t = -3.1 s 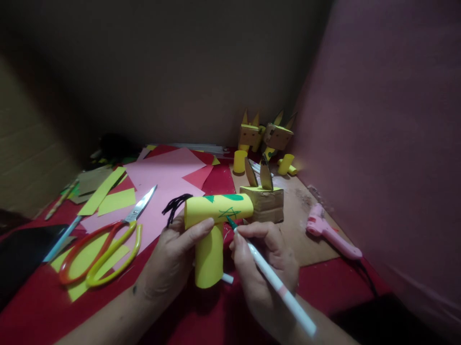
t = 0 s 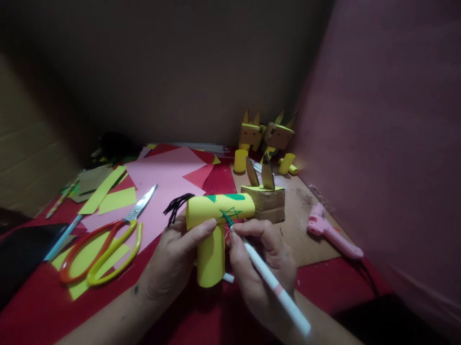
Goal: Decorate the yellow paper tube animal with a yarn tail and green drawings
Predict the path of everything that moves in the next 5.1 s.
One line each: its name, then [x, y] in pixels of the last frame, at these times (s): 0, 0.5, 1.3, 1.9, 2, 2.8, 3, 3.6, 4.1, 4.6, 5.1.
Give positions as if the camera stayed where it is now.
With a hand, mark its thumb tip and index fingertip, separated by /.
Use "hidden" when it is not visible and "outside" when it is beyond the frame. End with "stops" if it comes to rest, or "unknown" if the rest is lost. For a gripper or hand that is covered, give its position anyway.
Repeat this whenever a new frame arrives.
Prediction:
white marker with green tip: [267, 275] [275, 273] [278, 266] [278, 271] [278, 269] [278, 268] [279, 268] [277, 272] [278, 270] [280, 270] [283, 267]
right hand: [234, 236]/[233, 239] [241, 233]/[239, 237] [245, 231]/[245, 237] [243, 232]/[243, 236] [244, 232]/[243, 236] [244, 231]/[244, 235] [244, 231]/[244, 236] [242, 233]/[241, 236] [242, 233]/[244, 235] [245, 231]/[245, 234] [248, 229]/[249, 231]

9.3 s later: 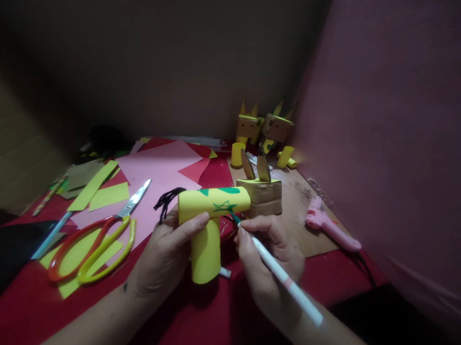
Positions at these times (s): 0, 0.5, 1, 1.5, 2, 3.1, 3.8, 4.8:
white marker with green tip: [277, 268] [292, 275] [272, 282] [266, 278] [270, 276] [273, 274] [267, 279] [270, 276]
left hand: [217, 212]/[212, 205] [218, 211]/[212, 209] [218, 213]/[214, 209] [217, 215]/[216, 208] [218, 215]/[213, 202] [218, 213]/[214, 195] [217, 214]/[212, 189] [217, 215]/[216, 202]
right hand: [242, 232]/[241, 236] [251, 234]/[252, 232] [235, 241]/[234, 240] [233, 237]/[230, 237] [236, 233]/[234, 233] [239, 234]/[236, 235] [230, 240]/[228, 239] [236, 234]/[235, 236]

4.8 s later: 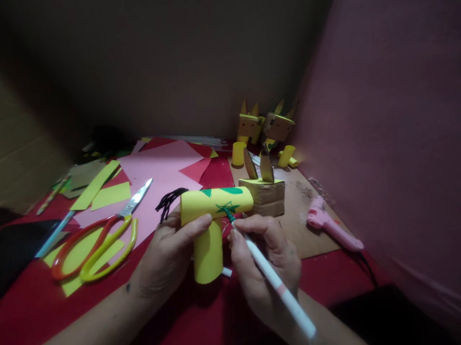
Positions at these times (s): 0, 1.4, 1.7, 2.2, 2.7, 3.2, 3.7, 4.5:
white marker with green tip: [271, 275] [276, 274] [274, 270] [277, 272] [274, 268] [276, 268] [279, 269] [281, 272]
left hand: [218, 214]/[217, 201] [218, 212]/[213, 193] [218, 212]/[215, 195] [218, 210]/[215, 193] [220, 212]/[217, 199] [219, 211]/[216, 200] [219, 212]/[216, 202] [219, 213]/[215, 208]
right hand: [237, 234]/[236, 235] [242, 231]/[240, 231] [238, 228]/[238, 227] [240, 231]/[241, 229] [240, 228]/[239, 227] [240, 227]/[240, 225] [242, 228]/[242, 225] [244, 230]/[244, 228]

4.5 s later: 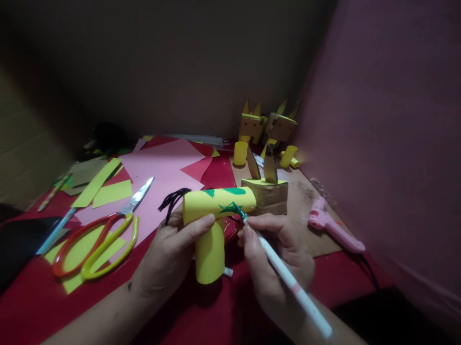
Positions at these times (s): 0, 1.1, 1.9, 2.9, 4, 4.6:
left hand: [222, 213]/[217, 208] [220, 214]/[218, 207] [220, 213]/[217, 202] [221, 214]/[217, 204] [222, 212]/[219, 201] [222, 213]/[217, 194]

